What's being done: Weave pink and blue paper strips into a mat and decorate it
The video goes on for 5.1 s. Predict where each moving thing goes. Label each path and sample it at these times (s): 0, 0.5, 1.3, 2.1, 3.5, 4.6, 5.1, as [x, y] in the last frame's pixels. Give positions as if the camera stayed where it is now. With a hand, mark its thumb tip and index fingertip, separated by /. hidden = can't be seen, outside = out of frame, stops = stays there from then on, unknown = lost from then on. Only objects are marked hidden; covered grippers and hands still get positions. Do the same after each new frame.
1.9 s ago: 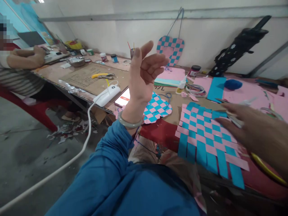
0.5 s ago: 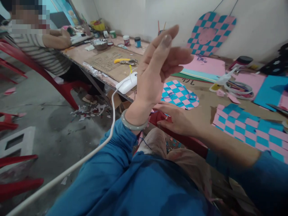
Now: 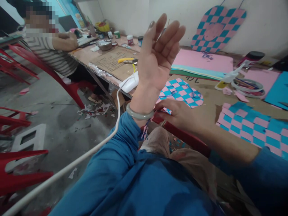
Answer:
left hand: [148, 29]/[169, 13] [143, 16]/[163, 3] [144, 6]/outside [153, 5]/outside [145, 127]/[148, 127] [155, 145]/[152, 146] [154, 143]/[151, 143]
right hand: [158, 112]/[154, 112] [164, 120]/[162, 122] [165, 122]/[161, 110] [153, 127]/[155, 127] [175, 112]/[172, 109] [168, 122]/[167, 123] [163, 130]/[165, 131]

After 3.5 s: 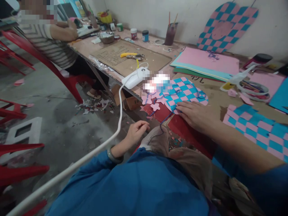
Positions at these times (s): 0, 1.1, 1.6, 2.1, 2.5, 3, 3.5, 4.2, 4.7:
pink paper star: hidden [159, 132] [161, 131] [168, 119] [167, 118] [165, 118] [166, 118] [174, 111] [170, 110]
pink paper butterfly: hidden hidden [157, 148] [164, 140] [164, 137] [163, 134] [161, 136] [161, 136] hidden
blue string: [163, 125] [159, 133] [161, 133] [167, 121] [166, 121] [163, 121] [165, 119] [168, 119] [162, 119]
left hand: [147, 125]/[149, 125] [157, 144]/[154, 145] [158, 142]/[154, 142] [168, 130]/[165, 135] [169, 127]/[166, 135] [167, 125]/[164, 132] [165, 125]/[162, 134] [165, 128]/[164, 137] [159, 133]/[156, 142]
right hand: [179, 111]/[175, 108] [173, 122]/[171, 122] [167, 129]/[169, 130] [172, 120]/[174, 119] [172, 117]/[172, 117] [172, 122]/[168, 118] [171, 120]/[170, 120] [179, 110]/[179, 115] [174, 113]/[173, 113]

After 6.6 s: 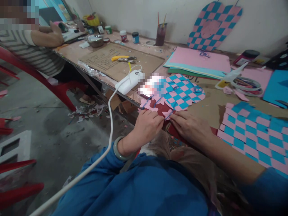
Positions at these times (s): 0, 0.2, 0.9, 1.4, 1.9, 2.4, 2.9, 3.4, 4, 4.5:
pink paper star: [167, 114] [169, 115] [173, 113] [168, 105] [170, 101] [170, 111] [174, 118] [175, 120] [174, 120] [173, 118]
blue string: [168, 116] [170, 114] [160, 125] [152, 133] [153, 131] [161, 125] [169, 118] [176, 113] stops
left hand: [163, 119]/[161, 121] [165, 120]/[165, 117] [168, 114]/[168, 115] [166, 106]/[169, 107] [165, 102]/[169, 102] [166, 113]/[166, 114] [169, 120]/[167, 123] [170, 124]/[168, 125] [169, 120]/[172, 119] [169, 121]/[171, 120]
right hand: [173, 119]/[171, 117] [173, 119]/[171, 117] [179, 115]/[175, 111] [180, 109]/[181, 96] [180, 109]/[177, 109] [189, 108]/[186, 109] [192, 108]/[189, 110] [186, 117]/[182, 113] [181, 126]/[178, 125] [183, 120]/[177, 120]

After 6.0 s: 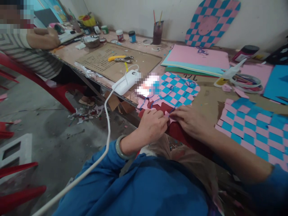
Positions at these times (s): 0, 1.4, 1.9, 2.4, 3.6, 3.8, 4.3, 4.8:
pink paper butterfly: hidden hidden hidden [152, 136] [155, 137] [159, 140] [158, 142] hidden
blue string: [171, 113] [171, 114] [158, 123] [155, 126] [156, 129] [156, 130] [156, 127] [157, 128]
left hand: [166, 121]/[167, 117] [163, 123]/[165, 122] [147, 133]/[147, 128] [153, 138]/[152, 129] [157, 138]/[155, 141] [158, 139]/[156, 142] [160, 138]/[158, 142] [160, 141]/[162, 144]
right hand: [175, 115]/[169, 116] [184, 119]/[183, 122] [166, 143]/[169, 151] [154, 134]/[152, 133] [163, 135]/[159, 138] [163, 136]/[157, 137] [158, 140]/[158, 142] [163, 134]/[163, 140]

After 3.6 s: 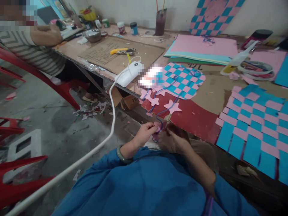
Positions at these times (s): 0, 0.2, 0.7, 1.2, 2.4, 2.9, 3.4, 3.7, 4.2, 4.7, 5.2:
pink paper butterfly: [158, 127] [163, 130] [161, 132] hidden [184, 130] [175, 122] [169, 125] [168, 116] [169, 115] stops
blue string: [159, 120] [160, 121] [159, 117] [160, 118] [165, 115] [166, 111] [171, 107] [170, 109] [169, 112] [168, 112] [166, 117]
left hand: [161, 127]/[158, 132] [161, 129]/[159, 133] [163, 127]/[161, 132] [164, 130]/[165, 133] [164, 124]/[164, 115] [160, 116]/[163, 112] [165, 113]/[169, 111] [164, 114]/[169, 112] [164, 117]/[164, 116] [165, 121]/[166, 122] [160, 119]/[157, 120]
right hand: [166, 125]/[163, 129] [166, 126]/[160, 127] [162, 129]/[161, 132] [167, 124]/[166, 131] [188, 127]/[181, 117] [178, 117]/[177, 109] [170, 119]/[169, 127] [163, 115]/[161, 121] [172, 111]/[165, 115] [169, 111]/[164, 116] [167, 112]/[165, 115]

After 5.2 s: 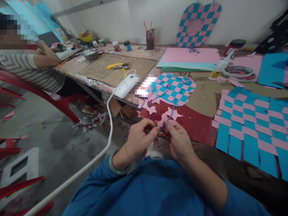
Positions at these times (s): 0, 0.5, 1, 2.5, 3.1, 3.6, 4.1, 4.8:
rounded pink and blue woven paper mat: [174, 89] [174, 89] [174, 89] [174, 89] [172, 90] [174, 89] [178, 80] [180, 81]
pink paper star: [173, 113] [173, 113] [173, 113] [173, 113] [173, 113] [171, 115] [187, 103] [192, 102]
pink paper butterfly: [166, 121] [166, 120] [167, 124] [166, 123] [168, 129] [170, 131] [185, 117] [188, 112]
blue string: [164, 125] [168, 127] [166, 128] [165, 127] [168, 131] [171, 129] [186, 120] [189, 117]
left hand: [158, 127]/[156, 128] [170, 123]/[165, 133] [166, 123]/[163, 131] [166, 122]/[161, 129] [168, 125]/[163, 134] [169, 127]/[165, 136] [170, 121]/[171, 126] [177, 132]/[175, 136]
right hand: [164, 120]/[163, 123] [166, 120]/[164, 124] [171, 122]/[170, 129] [170, 134]/[169, 124] [188, 86]/[192, 85] [186, 83]/[191, 84] [190, 65]/[195, 64] [192, 74]/[193, 69]

